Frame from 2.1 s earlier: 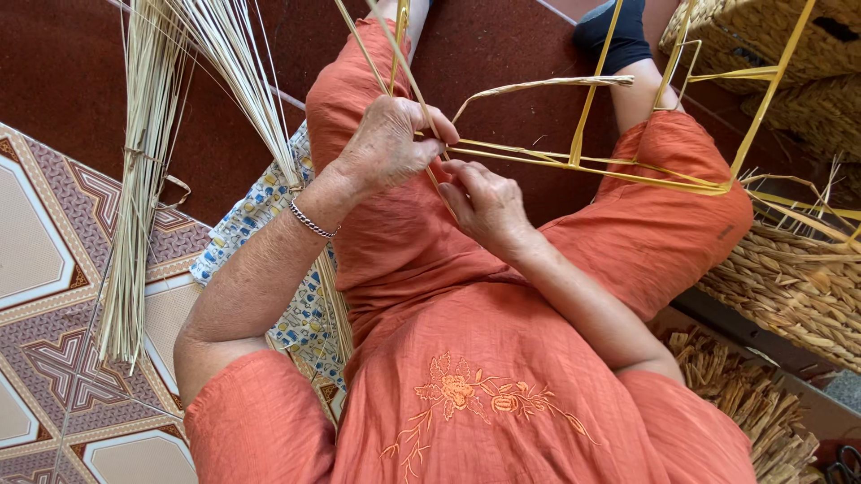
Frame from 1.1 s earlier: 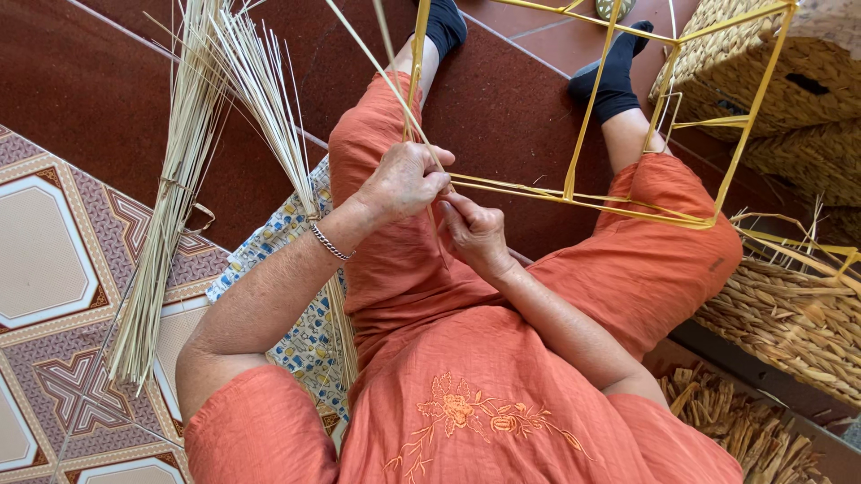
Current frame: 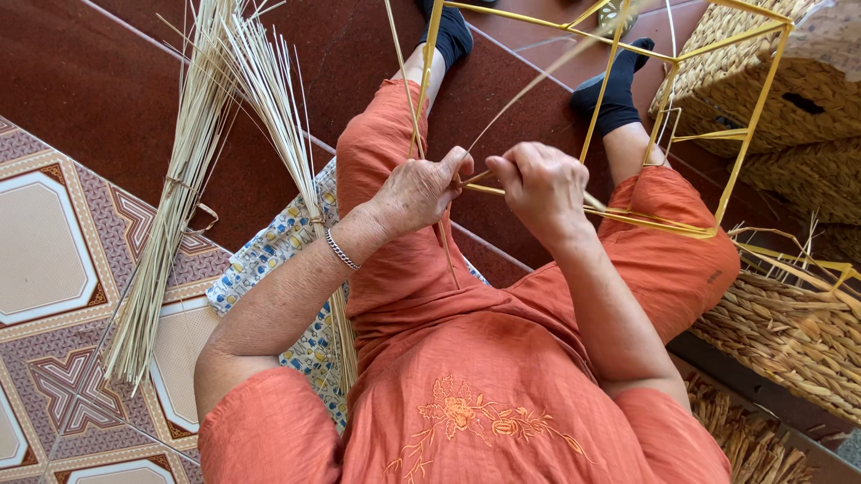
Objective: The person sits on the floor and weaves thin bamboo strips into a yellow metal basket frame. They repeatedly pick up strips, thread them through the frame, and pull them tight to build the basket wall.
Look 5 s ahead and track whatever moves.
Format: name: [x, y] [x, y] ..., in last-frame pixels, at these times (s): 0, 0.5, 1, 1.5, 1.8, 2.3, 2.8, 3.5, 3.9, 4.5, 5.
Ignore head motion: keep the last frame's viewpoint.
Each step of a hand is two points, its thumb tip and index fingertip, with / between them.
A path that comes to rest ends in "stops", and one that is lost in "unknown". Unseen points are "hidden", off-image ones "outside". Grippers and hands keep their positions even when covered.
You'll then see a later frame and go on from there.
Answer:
yellow metal basket frame: [599, 101] [591, 103] [597, 105] [599, 105] [592, 108] [577, 90] [588, 71] [585, 84] stops
fanned bundle of bamboo strips: [304, 181] [304, 181] [304, 181] [304, 181] [304, 181] [310, 185] [283, 195] [322, 215] [303, 218] [283, 200] [272, 222]
flat tan binding strand: [484, 175] [463, 198] [486, 186] [481, 198] [471, 208] [484, 196] [474, 151] stops
thin bamboo strip: [518, 97] [464, 107] [450, 103] [500, 119] [444, 116] [399, 105] stops
pair of thin bamboo strips: hidden hidden hidden hidden hidden hidden hidden [349, 205] [358, 188] [550, 109] [516, 125]
left hand: [459, 189]/[464, 167] [454, 194]/[457, 192] [459, 195]/[468, 160] [462, 199]/[468, 194] [461, 191]/[467, 177] [328, 186]/[304, 192] [309, 216]/[311, 210] [341, 266]/[347, 253] [325, 265]/[334, 253] [295, 239]/[302, 231] [293, 261]/[294, 253]
right hand: [488, 162]/[509, 170] [464, 208]/[475, 199] [496, 186]/[512, 193] [488, 202]/[497, 199] [467, 223]/[471, 218] [487, 211]/[483, 200] [471, 211]/[468, 202] [354, 181]/[355, 183] [372, 168]/[371, 157] [723, 10]/[731, 9] [611, 49]/[607, 51]

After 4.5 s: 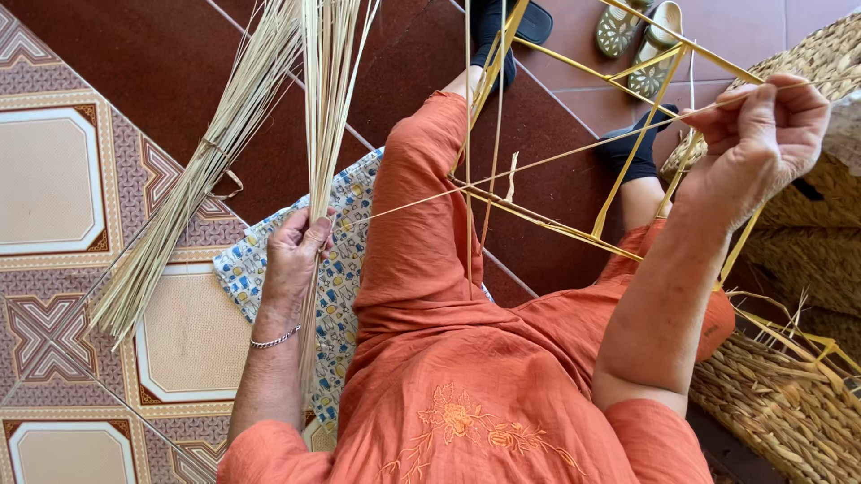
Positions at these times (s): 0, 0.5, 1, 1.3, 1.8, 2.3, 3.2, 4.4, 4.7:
yellow metal basket frame: [639, 134] [639, 134] [639, 134] [639, 134] [639, 134] [639, 134] [639, 134] [636, 154] [630, 153]
fanned bundle of bamboo strips: [320, 181] [306, 200] [310, 213] [341, 213] [253, 192] [251, 161] stops
pair of thin bamboo strips: [592, 145] [566, 152] [469, 172] [439, 179] [568, 185] [584, 207] [469, 234] [380, 141] [382, 114]
left hand: [322, 222]/[329, 216] [317, 242]/[318, 235] [327, 260]/[329, 257] [339, 273]/[342, 270] [272, 215]/[273, 213] [423, 297]/[427, 286] [420, 216]/[434, 217] [458, 143]/[463, 133] [476, 119]/[486, 113]
right hand: [768, 87]/[776, 87] [669, 99]/[666, 100] [458, 170]/[446, 162] [416, 198]/[402, 193] [720, 143]/[694, 158] [681, 207]/[664, 201] [577, 253]/[585, 231] [500, 219]/[509, 194] [500, 225]/[507, 209]

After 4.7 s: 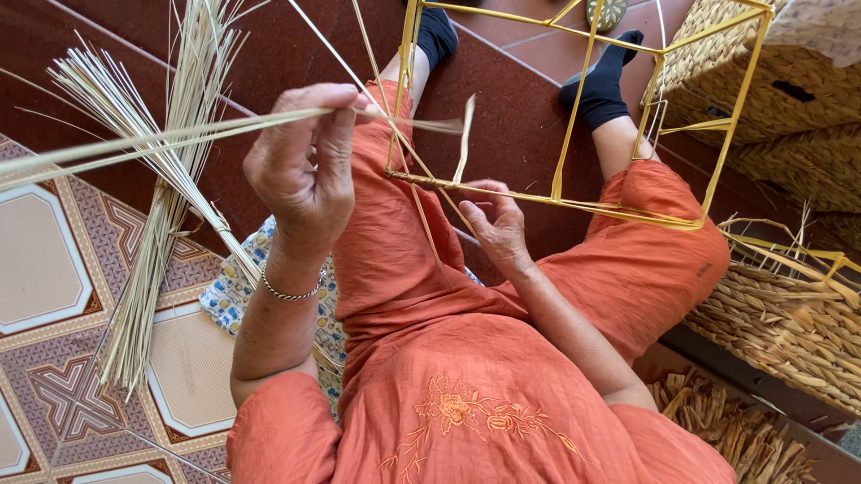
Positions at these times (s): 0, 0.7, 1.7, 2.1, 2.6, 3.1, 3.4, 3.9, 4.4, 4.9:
yellow metal basket frame: [572, 94] [578, 97] [573, 114] [569, 124] [574, 110] stops
flat tan binding strand: [465, 137] [452, 187] [468, 177] [492, 147] [458, 201] [454, 202] [455, 196] [467, 204] [481, 183] [471, 203]
pair of thin bamboo strips: [242, 126] [367, 72] [419, 123] [436, 131] [461, 119] [438, 116] [452, 109] [458, 114] [495, 109] [472, 107]
left hand: [354, 106]/[362, 97] [423, 119]/[424, 107] [462, 186]/[457, 174] [461, 185]/[469, 177] [461, 187]/[458, 182] [453, 181]/[460, 169] [469, 164]/[466, 170] [459, 186]/[464, 177] [459, 191]/[466, 181] [455, 197]/[461, 193]
right hand: [459, 201]/[463, 182] [451, 187]/[454, 188] [477, 153]/[489, 151] [475, 218]/[479, 209] [456, 213]/[457, 209] [448, 216]/[456, 208] [446, 219]/[448, 212] [476, 213]/[481, 211] [490, 164]/[516, 165] [465, 218]/[475, 205]

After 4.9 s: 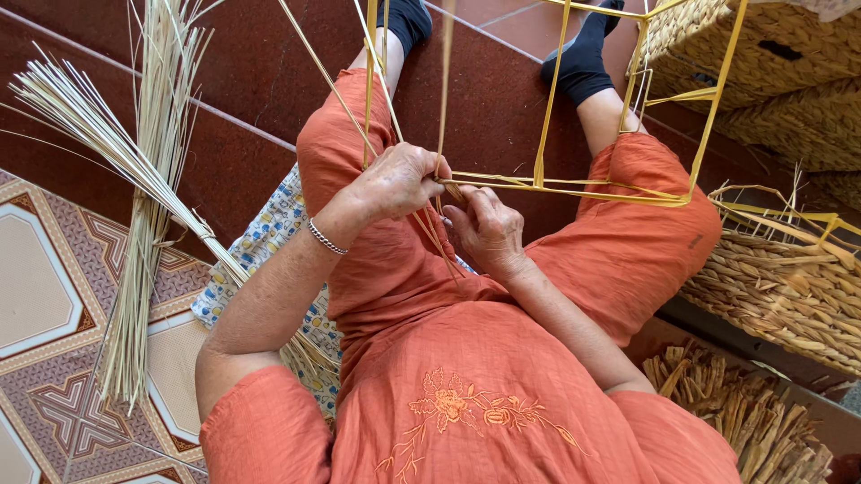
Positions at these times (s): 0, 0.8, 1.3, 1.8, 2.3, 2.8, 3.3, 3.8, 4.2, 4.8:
yellow metal basket frame: [549, 83] [550, 78] [539, 47] [515, 29] [528, 16] [561, 74] stops
fanned bundle of bamboo strips: [170, 199] [170, 199] [170, 199] [178, 200] [199, 207] [412, 211] [403, 211] [397, 220] [405, 222] [296, 229]
flat tan binding strand: [455, 192] [468, 180] [477, 163] [479, 153] [480, 159] hidden hidden hidden hidden hidden
pair of thin bamboo strips: [444, 94] [463, 90] [421, 61] [412, 74] stops
thin bamboo strip: hidden hidden hidden hidden hidden hidden [439, 209] [426, 218] [478, 181] [401, 226]
left hand: [438, 187]/[444, 182] [448, 187]/[461, 180] [431, 142]/[435, 114] [206, 194]/[195, 208] [225, 220]/[237, 207] [374, 260]/[375, 248] [365, 265]/[363, 251] [358, 272]/[353, 260] [371, 272]/[367, 264] [277, 290]/[284, 283]
right hand: [449, 208]/[459, 194] [485, 172]/[495, 172] [478, 171]/[478, 174] [482, 166]/[482, 159] [487, 171]/[489, 167] [482, 208]/[477, 188] [480, 192]/[464, 185] [479, 189]/[469, 194] [476, 197]/[471, 191] [495, 177]/[483, 179]

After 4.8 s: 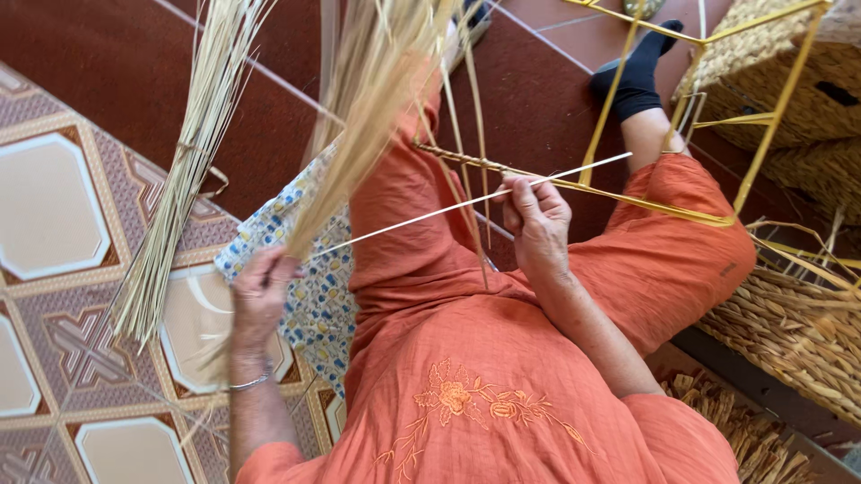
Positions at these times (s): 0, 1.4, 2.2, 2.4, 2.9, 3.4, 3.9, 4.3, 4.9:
yellow metal basket frame: [612, 87] [605, 96] [621, 94] [620, 91] [617, 92] [609, 108] [612, 102] [614, 102] [610, 96]
fanned bundle of bamboo strips: [323, 202] [136, 245] stops
flat tan binding strand: hidden [499, 190] [517, 170] [516, 168] [513, 163] [529, 142] [510, 172] [495, 195] [501, 186]
thin bamboo strip: [424, 216] [293, 120] [500, 94] [498, 95] [495, 96] [490, 113] [480, 92] [476, 97] [470, 98]
left hand: [293, 259]/[301, 253] [387, 123]/[396, 123] [511, 124]/[505, 131] [521, 165]/[514, 146] [506, 156]/[504, 145] [502, 172]/[515, 164] [497, 180]/[495, 174] [500, 173]/[508, 161] [501, 150]/[506, 138]
right hand: [523, 183]/[512, 183] [504, 209]/[502, 200] [535, 155]/[546, 167] [526, 143]/[543, 159] [518, 136]/[542, 150] [524, 184]/[531, 186] [495, 205]/[504, 200] [493, 208]/[501, 207] [500, 209]/[501, 199]

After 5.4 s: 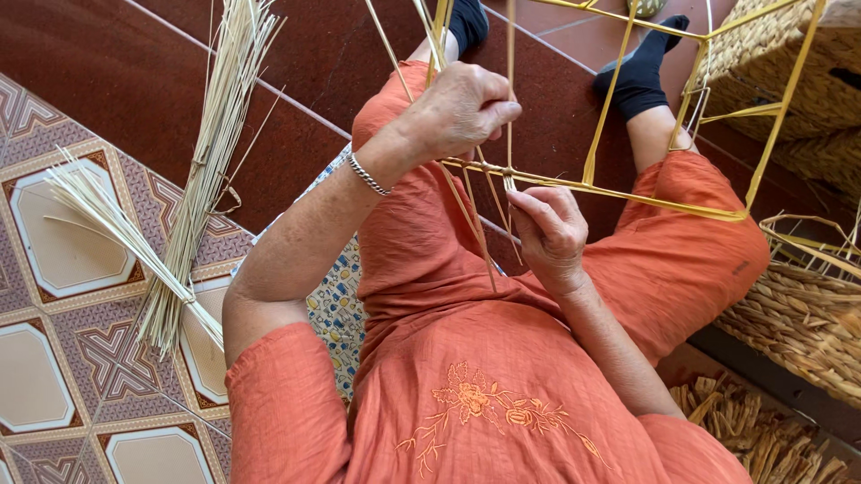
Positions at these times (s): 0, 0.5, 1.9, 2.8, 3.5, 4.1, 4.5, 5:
yellow metal basket frame: [612, 87] [613, 93] [615, 95] [538, 43] [553, 28] [561, 35] [603, 65] [641, 86]
fanned bundle of bamboo strips: [151, 258] [151, 258] [151, 258] [125, 260] [229, 153] [261, 157] stops
thin bamboo strip: [510, 81] [511, 106] [500, 105] [442, 19] stops
thin curved bamboo strip: hidden hidden hidden hidden [197, 148] [313, 289] [75, 378] [476, 124]
left hand: [518, 106]/[515, 117] [507, 174]/[523, 153] [504, 182]/[517, 156] [178, 286]/[151, 297] [196, 148]/[200, 146] [317, 313]/[316, 321] [195, 374]/[198, 362] [394, 99]/[407, 82]
right hand: [511, 205]/[513, 192] [526, 197]/[532, 193] [537, 179]/[542, 184] [534, 145]/[545, 148] [526, 149]/[541, 152] [527, 146]/[542, 152] [537, 166]/[546, 166] [548, 188]/[554, 184]

